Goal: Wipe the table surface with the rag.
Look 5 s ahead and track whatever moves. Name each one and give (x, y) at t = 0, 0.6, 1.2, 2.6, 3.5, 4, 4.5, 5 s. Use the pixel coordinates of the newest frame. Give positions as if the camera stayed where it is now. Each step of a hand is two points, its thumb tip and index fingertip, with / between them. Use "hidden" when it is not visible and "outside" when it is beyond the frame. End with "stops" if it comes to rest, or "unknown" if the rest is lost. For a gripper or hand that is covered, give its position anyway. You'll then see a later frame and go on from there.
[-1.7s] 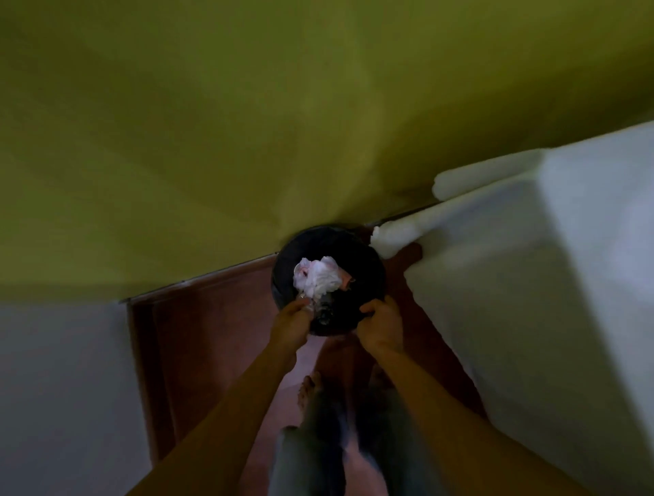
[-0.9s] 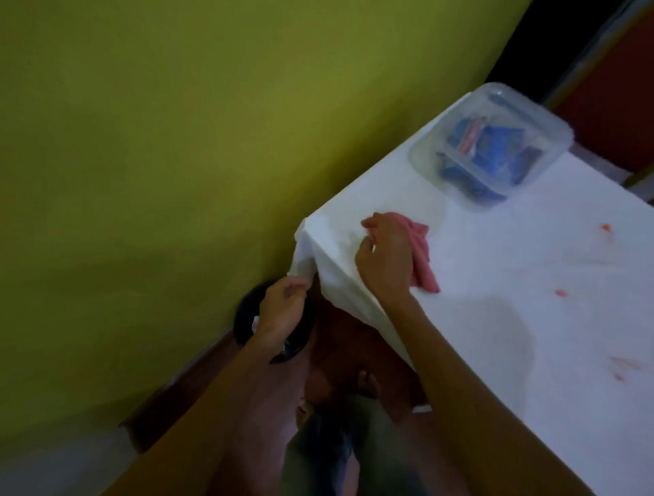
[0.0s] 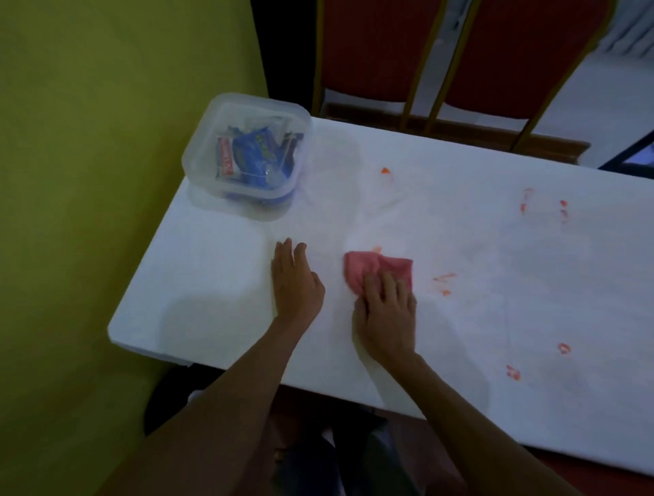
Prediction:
pink rag: (378, 274) (376, 230) (385, 215) (392, 181) (392, 283) (384, 310) (509, 347) (624, 350)
left hand: (305, 274)/(300, 247) (315, 246)/(300, 228) (315, 246)/(300, 227) (315, 248)/(299, 228) (314, 248)/(299, 231) (312, 249)/(299, 232) (428, 291)/(416, 262) (534, 303)/(518, 276)
right hand: (361, 300)/(370, 273) (334, 244)/(333, 221) (364, 201)/(379, 184) (378, 176)/(387, 161) (380, 290)/(382, 264) (367, 322)/(377, 286) (474, 365)/(517, 325) (599, 345)/(628, 330)

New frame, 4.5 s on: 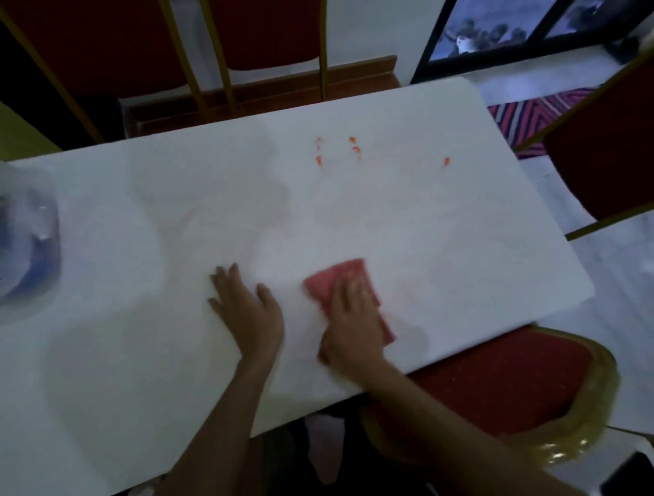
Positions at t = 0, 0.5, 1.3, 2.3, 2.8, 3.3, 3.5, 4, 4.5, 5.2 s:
pink rag: (345, 305) (433, 253) (388, 228) (357, 137) (346, 128) (402, 114) (389, 137) (378, 134) (376, 130) (314, 184)
left hand: (257, 292)/(233, 269) (355, 249)/(335, 231) (357, 242)/(336, 227) (357, 241)/(335, 227) (357, 242)/(336, 226) (356, 242)/(336, 227) (357, 243)/(336, 227) (357, 243)/(336, 226) (357, 241)/(338, 225) (357, 242)/(333, 229)
right hand: (324, 338)/(345, 280) (413, 260)/(433, 233) (384, 247)/(377, 217) (341, 129)/(339, 114) (341, 143)/(343, 103) (390, 122)/(386, 97) (386, 142)/(393, 113) (368, 120)/(360, 116) (361, 137)/(358, 120) (312, 199)/(289, 179)

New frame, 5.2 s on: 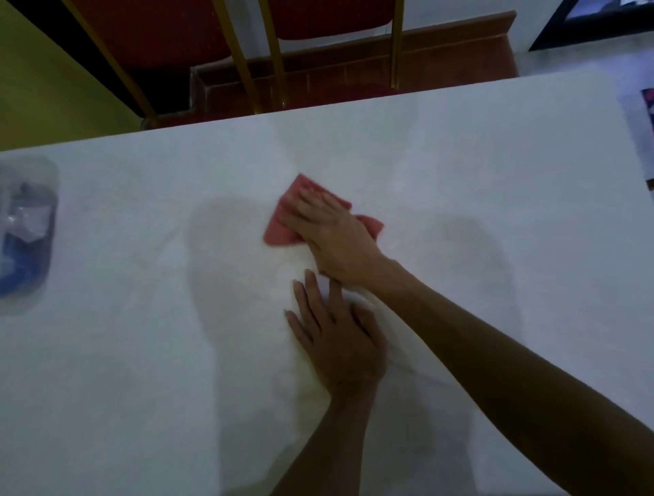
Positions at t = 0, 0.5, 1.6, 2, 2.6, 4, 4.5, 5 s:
pink rag: (317, 217) (405, 264) (598, 316) (470, 335) (401, 292) (296, 201) (312, 233) (240, 267)
left hand: (354, 306)/(329, 280) (351, 309)/(331, 280) (349, 306)/(328, 278) (349, 307)/(328, 277) (346, 303)/(326, 280) (196, 306)/(177, 280) (193, 305)/(179, 280) (92, 359)/(66, 339)
right hand: (311, 236)/(284, 208) (382, 282)/(377, 250) (613, 285)/(628, 272) (462, 325)/(474, 291) (361, 301)/(392, 270) (281, 188)/(290, 182) (297, 235)/(315, 199) (218, 274)/(237, 231)

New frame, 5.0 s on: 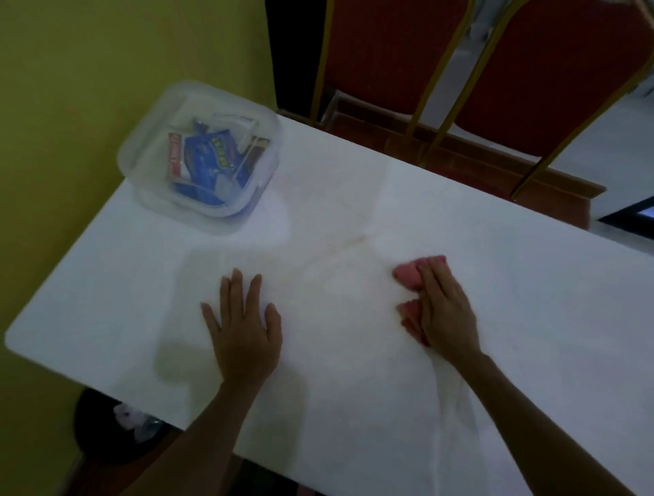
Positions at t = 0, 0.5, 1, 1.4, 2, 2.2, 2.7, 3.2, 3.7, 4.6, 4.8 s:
pink rag: (423, 297) (308, 314) (368, 217) (305, 286) (275, 267) (277, 271) (283, 266) (330, 245) (331, 271) (295, 317) (298, 319)
left hand: (267, 308)/(252, 280) (269, 311)/(252, 281) (269, 308)/(256, 279) (271, 309)/(255, 284) (274, 313)/(250, 285) (268, 307)/(249, 284) (267, 309)/(249, 284) (266, 311)/(250, 284) (265, 308)/(249, 282) (261, 311)/(252, 287) (208, 312)/(195, 292)
right hand: (409, 295)/(425, 266) (285, 330)/(295, 297) (340, 230)/(359, 202) (300, 285)/(296, 259) (258, 276)/(259, 252) (274, 298)/(267, 258) (279, 294)/(276, 253) (325, 265)/(330, 229) (330, 295)/(330, 253) (271, 345)/(290, 308) (292, 348)/(294, 306)

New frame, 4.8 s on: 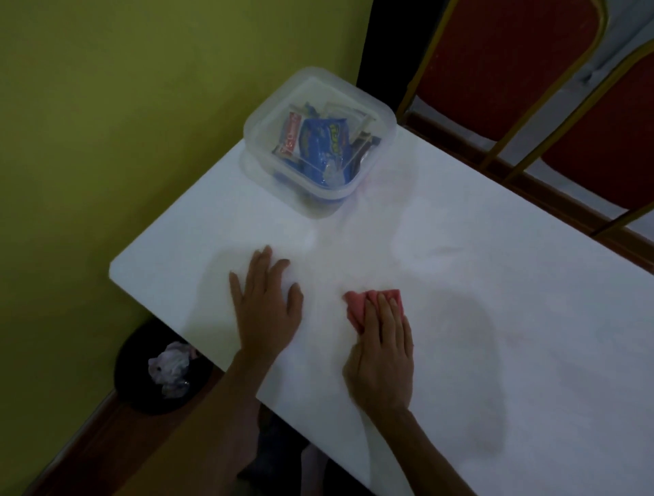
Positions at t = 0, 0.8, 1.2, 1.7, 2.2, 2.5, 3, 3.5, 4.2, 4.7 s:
pink rag: (375, 314) (263, 236) (254, 234) (302, 343) (454, 448) (445, 445) outside outside outside outside
left hand: (289, 287)/(280, 264) (246, 286)/(233, 263) (247, 287)/(232, 267) (237, 288)/(232, 266) (284, 325)/(276, 292) (419, 443)/(427, 410) (457, 492)/(436, 442) outside outside outside
right hand: (364, 340)/(374, 300) (260, 258)/(255, 225) (254, 255)/(248, 223) (282, 375)/(299, 332) (419, 487)/(456, 435) (426, 482)/(434, 431) outside outside outside outside

